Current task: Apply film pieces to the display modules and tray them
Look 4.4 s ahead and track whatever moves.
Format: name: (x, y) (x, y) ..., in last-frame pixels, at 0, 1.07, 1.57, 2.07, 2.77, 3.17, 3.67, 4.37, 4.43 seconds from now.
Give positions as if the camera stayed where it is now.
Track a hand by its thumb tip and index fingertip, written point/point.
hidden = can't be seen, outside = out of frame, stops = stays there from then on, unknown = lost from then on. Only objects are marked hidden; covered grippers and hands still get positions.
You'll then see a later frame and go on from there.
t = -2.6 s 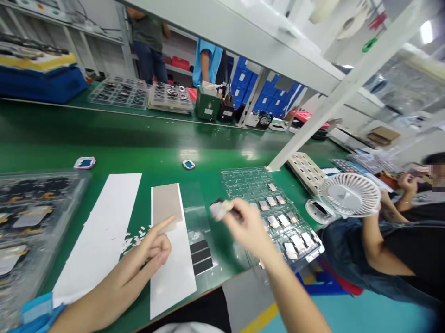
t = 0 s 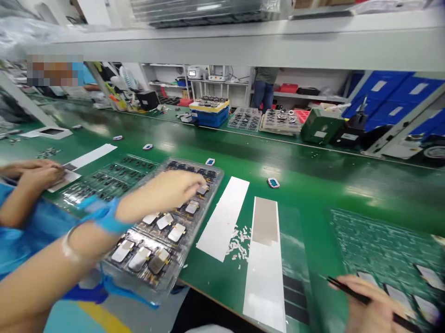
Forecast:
black tweezers with taped end: (362, 298) (340, 282) (333, 277) (349, 286) (355, 305) (358, 306) (373, 311) (355, 306) (355, 306)
silver-backed display module: hidden (192, 181) hidden hidden hidden hidden (292, 279) hidden hidden
left hand: (198, 191)/(206, 193) (190, 183)/(190, 181) unknown
right hand: (360, 289)/(346, 286) (317, 268)/(320, 270) (312, 265)/(310, 264) (321, 267)/(317, 266) (325, 292)/(327, 290) (324, 293)/(326, 290) (346, 293)/(352, 298) (324, 294)/(329, 293) (323, 293)/(328, 293)

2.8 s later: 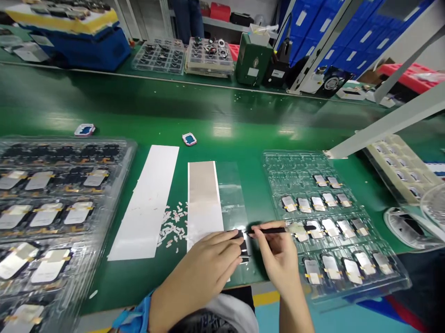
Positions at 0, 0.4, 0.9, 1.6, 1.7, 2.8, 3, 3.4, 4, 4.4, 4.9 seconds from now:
black tweezers with taped end: (278, 230) (280, 230) (289, 231) (278, 231) (278, 231) (258, 249) (255, 249) (252, 247) stops
silver-backed display module: hidden hidden (228, 240) hidden hidden (206, 228) (205, 227) stops
left hand: (242, 259)/(245, 257) (239, 257)/(245, 253) (230, 245)/(235, 247) (240, 261)/(245, 257) (240, 261)/(245, 258) (207, 229)/(217, 204) (205, 229)/(215, 204) (203, 230)/(212, 201) stops
right hand: (257, 232)/(260, 228) (258, 232)/(259, 228) (272, 227)/(276, 227) (257, 233)/(261, 230) (256, 233)/(260, 230) (229, 236)/(237, 240) (226, 236)/(234, 241) (224, 235)/(232, 238) stops

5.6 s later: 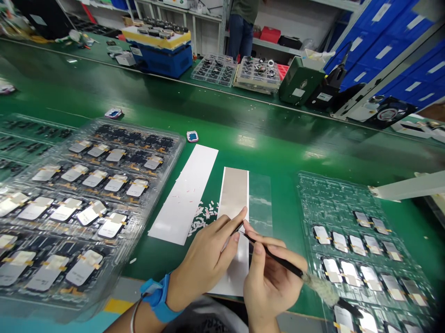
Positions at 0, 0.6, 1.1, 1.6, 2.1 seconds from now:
black tweezers with taped end: (292, 267) (292, 268) (294, 270) (290, 272) (268, 260)
silver-backed display module: (236, 228) (236, 228) (236, 231) (236, 232) (226, 249)
left hand: (235, 233)/(248, 207) (237, 234)/(248, 208) (235, 233)/(249, 210) (234, 233)/(248, 209) (215, 264)/(229, 254)
right hand: (257, 245)/(270, 251) (256, 245)/(269, 250) (261, 247)/(275, 254) (253, 248)/(266, 254) (244, 252)/(237, 251)

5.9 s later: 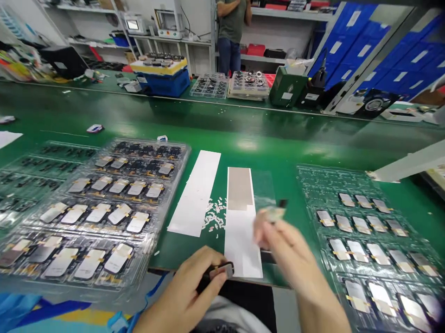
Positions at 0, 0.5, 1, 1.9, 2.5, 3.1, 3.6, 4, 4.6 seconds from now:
black tweezers with taped end: (273, 217) (290, 205) (275, 200) (314, 241) (314, 240) (302, 231) (288, 212) (278, 207) (277, 207)
silver-backed display module: (222, 271) (238, 243) (247, 228) hidden hidden (247, 220) (232, 201) stops
left hand: (221, 271)/(226, 274) (239, 248)/(246, 244) (247, 233)/(252, 230) (270, 259)/(275, 258) (270, 260)/(275, 259) (245, 223)/(240, 234) (235, 205)/(242, 200) (235, 205)/(242, 186) (234, 209)/(238, 188)
right hand: (262, 229)/(251, 249) (270, 205)/(273, 205) (258, 200)/(265, 200) (294, 238)/(298, 236) (293, 238)/(298, 237) (284, 225)/(290, 228) (262, 205)/(271, 207) (254, 202)/(263, 203) (255, 203)/(262, 204)

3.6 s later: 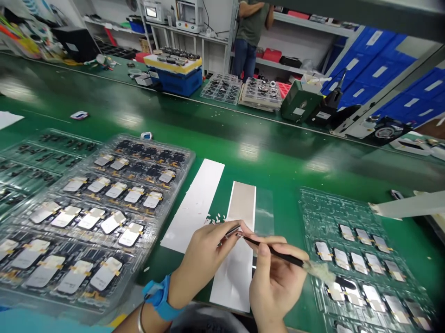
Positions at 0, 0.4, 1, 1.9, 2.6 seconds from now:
black tweezers with taped end: (292, 259) (280, 248) (280, 247) (279, 251) (282, 253)
left hand: (235, 231)/(242, 225) (234, 230)/(244, 209) (233, 234)/(239, 210) (230, 232)/(240, 211) (231, 232)/(243, 212)
right hand: (264, 243)/(274, 249) (256, 234)/(265, 239) (256, 235)/(264, 240) (254, 238)/(263, 242) (257, 239)/(266, 242)

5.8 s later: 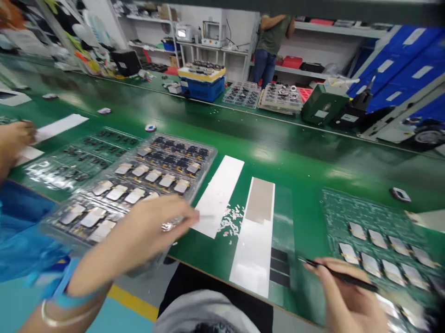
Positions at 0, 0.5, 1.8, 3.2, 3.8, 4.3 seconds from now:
black tweezers with taped end: hidden (330, 264) (337, 267) (315, 261) (313, 261) (312, 259)
silver-backed display module: (171, 225) hidden (272, 245) (262, 229) stops
left hand: (196, 217)/(197, 218) (283, 284)/(287, 286) (267, 246)/(266, 251) (262, 235)/(272, 211) stops

